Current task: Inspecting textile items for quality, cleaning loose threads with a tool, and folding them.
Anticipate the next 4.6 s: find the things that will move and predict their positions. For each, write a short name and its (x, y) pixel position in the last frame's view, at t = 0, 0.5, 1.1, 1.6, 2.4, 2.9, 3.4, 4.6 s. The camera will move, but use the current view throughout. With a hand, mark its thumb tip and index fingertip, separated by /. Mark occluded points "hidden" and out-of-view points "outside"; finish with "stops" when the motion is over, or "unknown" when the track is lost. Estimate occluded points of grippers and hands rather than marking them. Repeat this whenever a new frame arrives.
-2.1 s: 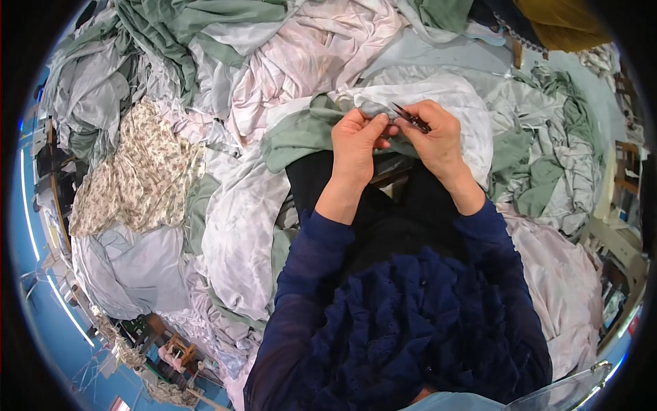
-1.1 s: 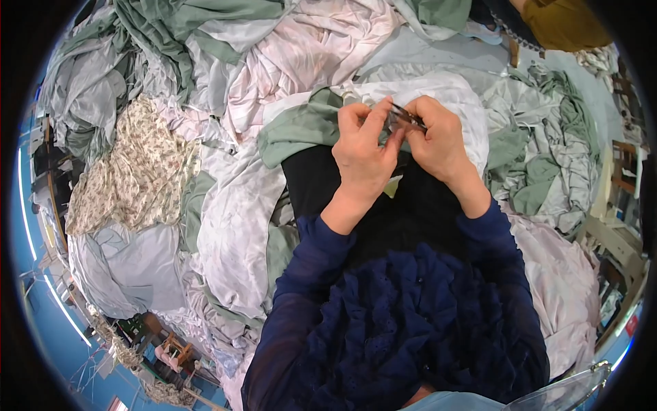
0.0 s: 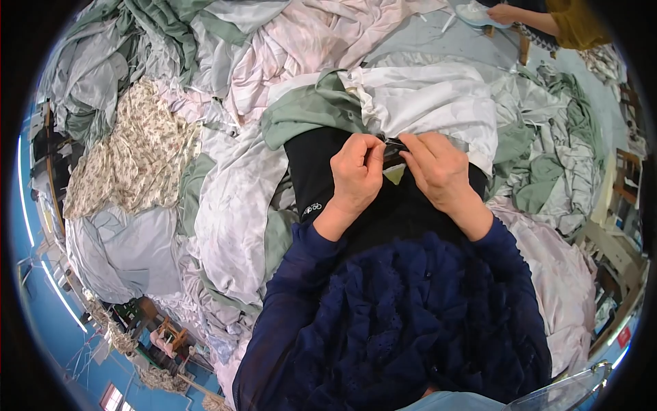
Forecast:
small dark thread snips: (396, 146) (396, 143) (398, 139) (403, 133) (438, 114) (453, 144) (454, 183) (476, 187)
white and sage-green duvet cover: (390, 103) (393, 102) (393, 102) (395, 101) (405, 94) (412, 98) (419, 107) (397, 118)
left hand: (380, 145)/(377, 147) (383, 146)/(380, 148) (379, 143)/(378, 146) (382, 145)/(380, 148) (387, 71)/(378, 95) (368, 69)/(374, 71) (379, 66)/(387, 83) (307, 65)/(305, 62)
right hand: (410, 155)/(406, 137) (409, 153)/(405, 136) (409, 147)/(408, 130) (412, 141)/(410, 126) (428, 123)/(439, 100) (457, 143)/(457, 135) (467, 183)/(464, 177) (461, 177)/(469, 178)

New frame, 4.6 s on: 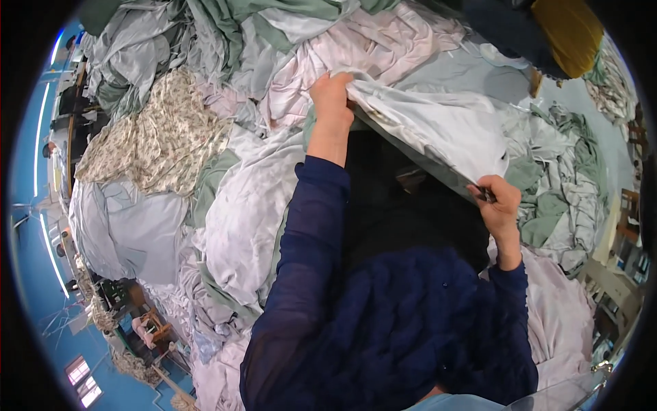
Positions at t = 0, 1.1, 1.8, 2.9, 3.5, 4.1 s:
small dark thread snips: (486, 194) (474, 211) (454, 216) (393, 153) (504, 159) (472, 200)
white and sage-green duvet cover: (421, 128) (405, 144) (399, 139) (399, 128) (405, 144) (411, 142)
left hand: (349, 76)/(347, 73) (309, 113)/(310, 120) (315, 130)/(314, 143) (336, 148)/(333, 144) (335, 148)/(331, 144) (396, 195)/(394, 196)
right hand: (473, 185)/(480, 186) (480, 212)/(475, 201) (455, 220)/(450, 206) (382, 163)/(387, 166) (489, 153)/(486, 157) (461, 201)/(460, 201)

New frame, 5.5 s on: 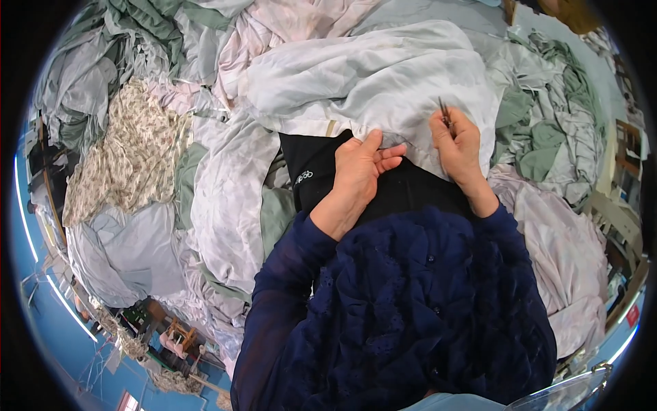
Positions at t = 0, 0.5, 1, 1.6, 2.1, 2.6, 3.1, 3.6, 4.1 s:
small dark thread snips: (447, 117) (457, 128) (581, 202) (436, 133) (516, 155) (497, 170) (490, 140) (554, 171) (511, 154)
white and sage-green duvet cover: (375, 87) (375, 86) (396, 85) (393, 83) (389, 82) (419, 86) (435, 78) (403, 57) (374, 77)
left hand: (376, 128)/(384, 133) (368, 123)/(376, 121) (352, 112)/(360, 113) (348, 112)/(358, 114) (345, 111)/(356, 111) (330, 102)/(340, 103) (230, 71)/(245, 72) (87, 121)/(89, 123) (194, 125)/(199, 120)
right hand: (429, 122)/(431, 122) (454, 132)/(455, 134) (568, 199)/(571, 199) (426, 141)/(434, 120) (503, 150)/(503, 155) (499, 179)/(498, 165) (479, 144)/(480, 137) (543, 150)/(547, 147) (505, 145)/(508, 140)

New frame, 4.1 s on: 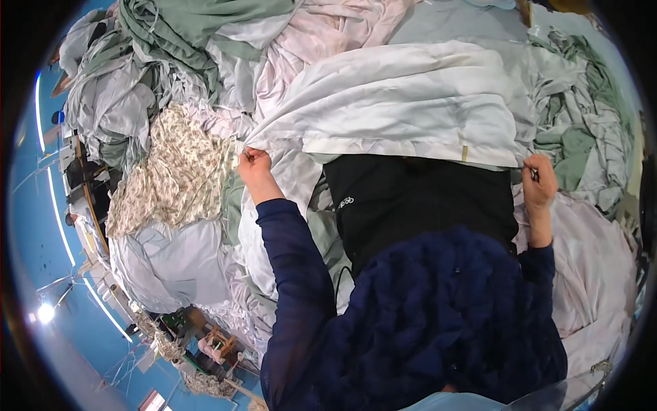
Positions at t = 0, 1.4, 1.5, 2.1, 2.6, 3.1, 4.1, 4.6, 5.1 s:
small dark thread snips: (534, 174) (523, 196) (522, 198) (536, 180) (566, 181) (531, 152) (515, 149) (512, 157) (513, 161)
white and sage-green duvet cover: (400, 108) (461, 102) (468, 101) (468, 98) (462, 97) (437, 96) stops
left hand: (237, 155)/(241, 150) (487, 161)/(501, 151) (482, 150)/(493, 146) (478, 143)/(482, 132) (519, 158)/(526, 135) (484, 136)/(485, 128) (488, 139)/(485, 135) (490, 145)/(491, 138) (490, 148)/(493, 140)
right hand: (528, 164)/(531, 160) (519, 186)/(523, 178) (518, 186)/(523, 176) (523, 174)/(527, 166) (550, 171)/(553, 166) (517, 144)/(520, 135) (511, 154)/(514, 138) (507, 155)/(511, 144) (509, 158)/(511, 147)

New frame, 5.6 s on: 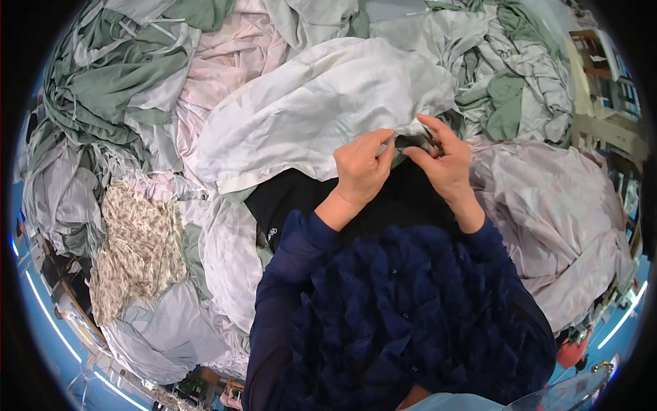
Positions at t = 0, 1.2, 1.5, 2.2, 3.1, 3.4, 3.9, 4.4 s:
small dark thread snips: (432, 138) (457, 133) (445, 130) (431, 126) (428, 127) (431, 115) (411, 95) (382, 78)
white and sage-green duvet cover: (323, 108) (319, 115) (315, 115) (316, 110) (307, 107) (282, 120) (307, 97) (294, 97)
left hand: (389, 141)/(391, 133) (401, 120)/(407, 126) (400, 117)/(401, 120) (400, 119)/(403, 120) (388, 110)/(389, 115) (401, 146)/(392, 126) (381, 115)/(384, 104) (354, 97)/(356, 88)
right hand: (417, 144)/(425, 120) (435, 127)/(441, 122) (430, 128)/(428, 112) (421, 129)/(420, 111) (415, 129)/(419, 110) (414, 109)/(419, 103) (400, 97)/(405, 90) (370, 84)/(374, 78)

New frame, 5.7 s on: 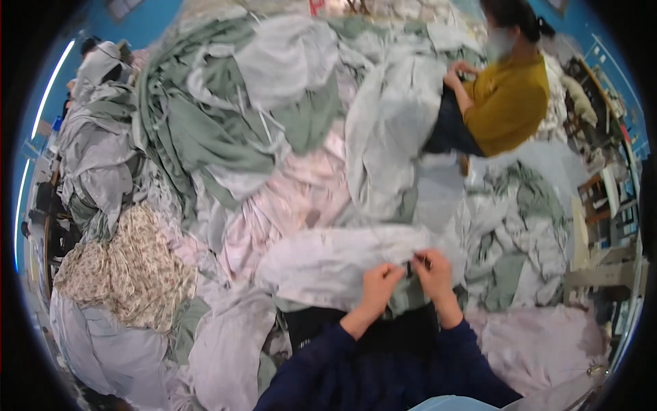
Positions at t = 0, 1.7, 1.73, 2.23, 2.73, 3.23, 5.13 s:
small dark thread snips: (425, 263) (416, 275) (416, 275) (435, 269) (441, 279) (451, 274) (385, 258)
white and sage-green duvet cover: (349, 265) (359, 260) (359, 260) (366, 258) (380, 260) (380, 256) (341, 265)
left hand: (398, 271)/(397, 274) (400, 270)/(400, 267) (400, 270)/(401, 267) (393, 267)/(394, 264) (340, 259)/(340, 255) (312, 255)/(312, 252) (367, 289)/(363, 280)
right hand: (412, 261)/(417, 258) (412, 274)/(413, 264) (412, 275)/(413, 265) (422, 274)/(430, 260) (434, 282)/(439, 276) (442, 271)/(440, 270) (372, 271)/(365, 244)

